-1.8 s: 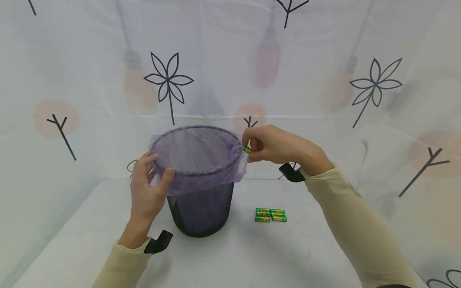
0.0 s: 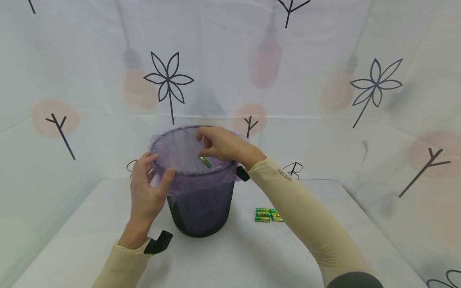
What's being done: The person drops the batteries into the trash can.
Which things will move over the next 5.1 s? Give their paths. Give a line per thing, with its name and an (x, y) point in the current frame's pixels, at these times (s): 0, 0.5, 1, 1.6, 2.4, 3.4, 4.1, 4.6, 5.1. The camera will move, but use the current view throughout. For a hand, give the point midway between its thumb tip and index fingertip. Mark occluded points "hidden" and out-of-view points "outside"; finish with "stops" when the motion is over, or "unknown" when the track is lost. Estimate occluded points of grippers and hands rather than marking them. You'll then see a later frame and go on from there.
right hand: (204, 149) (204, 147) (218, 148) (253, 168) (262, 199) (277, 217) (284, 222) (282, 226) (279, 230)

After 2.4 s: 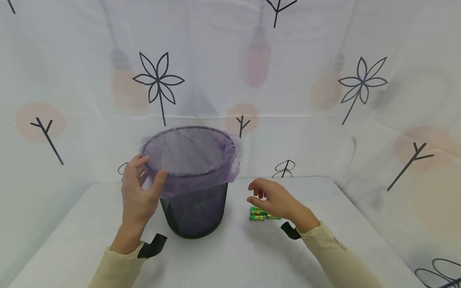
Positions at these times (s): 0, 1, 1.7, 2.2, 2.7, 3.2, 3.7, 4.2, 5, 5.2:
green and gold battery: (273, 218) hidden (271, 217) (269, 219) (267, 224) (268, 223) (265, 214) (262, 182) (221, 136) (211, 136)
right hand: (256, 197) (271, 215) (277, 219) (276, 223) (273, 228) (273, 228) (271, 218) (267, 186) (226, 141) (216, 139)

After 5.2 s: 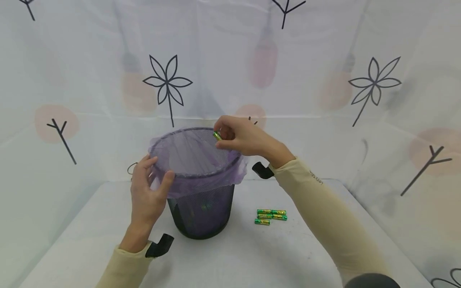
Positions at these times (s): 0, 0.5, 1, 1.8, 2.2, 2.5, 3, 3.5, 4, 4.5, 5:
green and gold battery: (218, 137) (204, 142) (199, 146) (199, 150) hidden hidden hidden hidden hidden hidden hidden
right hand: (223, 141) (208, 144) (202, 149) (203, 154) (203, 154) (203, 150) (223, 146) (252, 168) (259, 194) (263, 209) (265, 218)

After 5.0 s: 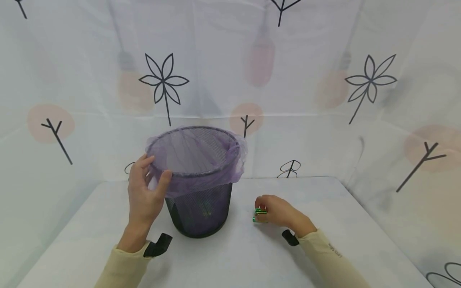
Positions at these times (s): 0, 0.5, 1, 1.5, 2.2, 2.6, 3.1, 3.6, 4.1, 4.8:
green and gold battery: (258, 220) (256, 220) (256, 220) (257, 222) (253, 229) (252, 228) (255, 198) (252, 145) (216, 135) (198, 145)
right hand: (263, 216) (263, 219) (263, 223) (262, 226) (259, 233) (258, 232) (260, 203) (258, 150) (223, 138) (203, 148)

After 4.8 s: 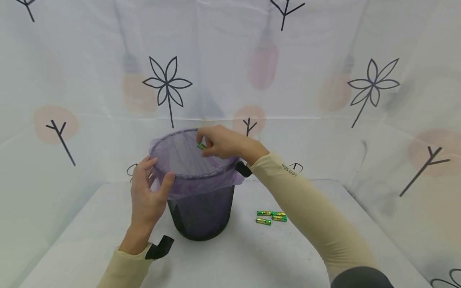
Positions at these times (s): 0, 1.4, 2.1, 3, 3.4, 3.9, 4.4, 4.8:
right hand: (206, 150) (205, 154) (228, 152) (260, 191) (262, 206) (263, 218) (264, 223) (264, 225)

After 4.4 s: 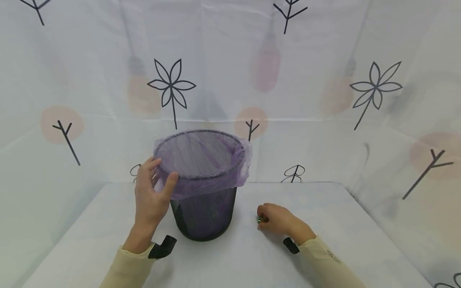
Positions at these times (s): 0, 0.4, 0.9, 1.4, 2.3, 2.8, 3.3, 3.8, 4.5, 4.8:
green and gold battery: (261, 222) (260, 223) (260, 228) (260, 231) (260, 228) (264, 195) (262, 158) (229, 148) (211, 154) (208, 155)
right hand: (267, 225) (266, 227) (266, 232) (265, 234) (265, 233) (270, 201) (267, 164) (235, 154) (215, 159) (212, 160)

